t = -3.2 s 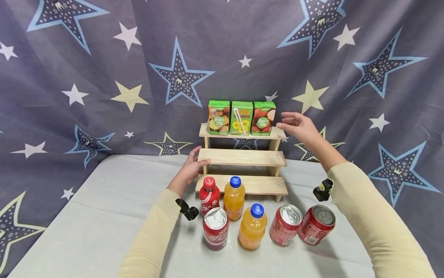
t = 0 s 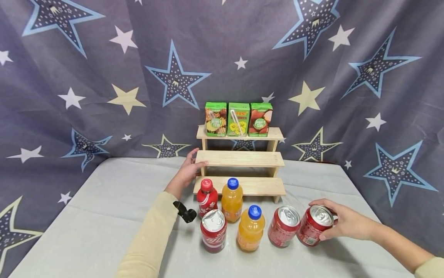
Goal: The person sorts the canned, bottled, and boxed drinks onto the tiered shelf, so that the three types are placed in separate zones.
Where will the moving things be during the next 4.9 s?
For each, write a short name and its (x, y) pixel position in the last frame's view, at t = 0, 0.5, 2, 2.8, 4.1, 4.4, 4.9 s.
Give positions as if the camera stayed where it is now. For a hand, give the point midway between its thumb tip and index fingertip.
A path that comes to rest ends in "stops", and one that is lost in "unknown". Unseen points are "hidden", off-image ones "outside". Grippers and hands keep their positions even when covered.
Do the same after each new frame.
red cola can: (315, 225) (315, 226) (310, 192) (289, 172) (256, 154) (251, 149) (243, 147)
right hand: (310, 219) (309, 217) (306, 181) (285, 162) (252, 143) (246, 140) (238, 138)

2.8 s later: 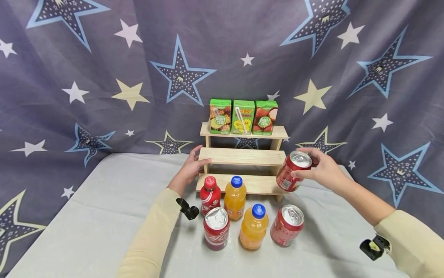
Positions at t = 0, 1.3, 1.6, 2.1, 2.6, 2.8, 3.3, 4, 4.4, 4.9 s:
red cola can: (293, 171) (261, 152) (256, 148) (248, 146) (238, 145) (234, 145) (227, 143) (222, 141) stops
right hand: (290, 161) (256, 142) (251, 138) (243, 136) (233, 134) (229, 134) (221, 133) (217, 129) (216, 129) (222, 131)

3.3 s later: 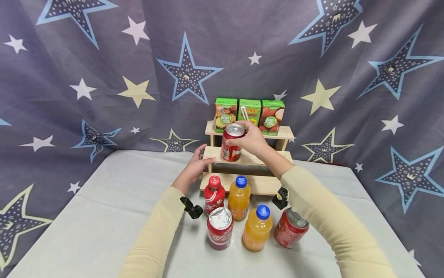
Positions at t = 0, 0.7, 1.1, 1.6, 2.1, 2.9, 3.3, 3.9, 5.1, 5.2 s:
right hand: (227, 132) (222, 128) (221, 128) (227, 131) (238, 133) (257, 157) (269, 176) (286, 203) (290, 220) (289, 220)

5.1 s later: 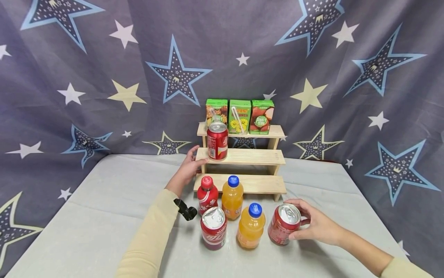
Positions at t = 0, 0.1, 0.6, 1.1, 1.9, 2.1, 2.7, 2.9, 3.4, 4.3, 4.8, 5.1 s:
red cola can: (284, 225) (284, 225) (284, 224) (287, 219) (292, 194) (292, 190) (284, 177) (279, 173) (272, 165) (258, 155) (249, 148) (247, 145)
right hand: (282, 217) (281, 217) (279, 217) (283, 211) (288, 188) (288, 183) (279, 168) (276, 164) (269, 157) (255, 146) (246, 139) (243, 135)

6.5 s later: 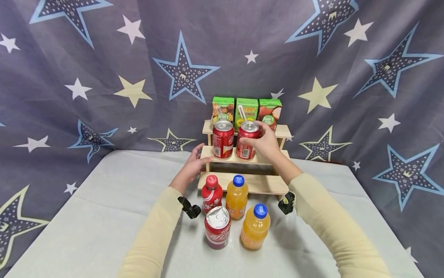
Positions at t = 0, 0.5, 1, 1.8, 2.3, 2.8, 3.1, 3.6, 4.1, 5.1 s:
right hand: (243, 130) (244, 130) (246, 130) (245, 154) (226, 180) (212, 200) (207, 210) (205, 213) (205, 216) (209, 218)

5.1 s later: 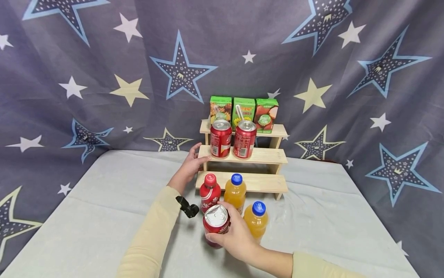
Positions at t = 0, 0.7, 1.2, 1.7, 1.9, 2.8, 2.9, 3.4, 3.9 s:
red and purple cola can: (216, 225) (213, 220) (214, 209) (225, 192) (229, 188) (248, 175) (250, 174) (262, 169) (275, 159)
right hand: (208, 216) (204, 212) (207, 198) (218, 180) (222, 176) (243, 161) (245, 160) (258, 155) (270, 146)

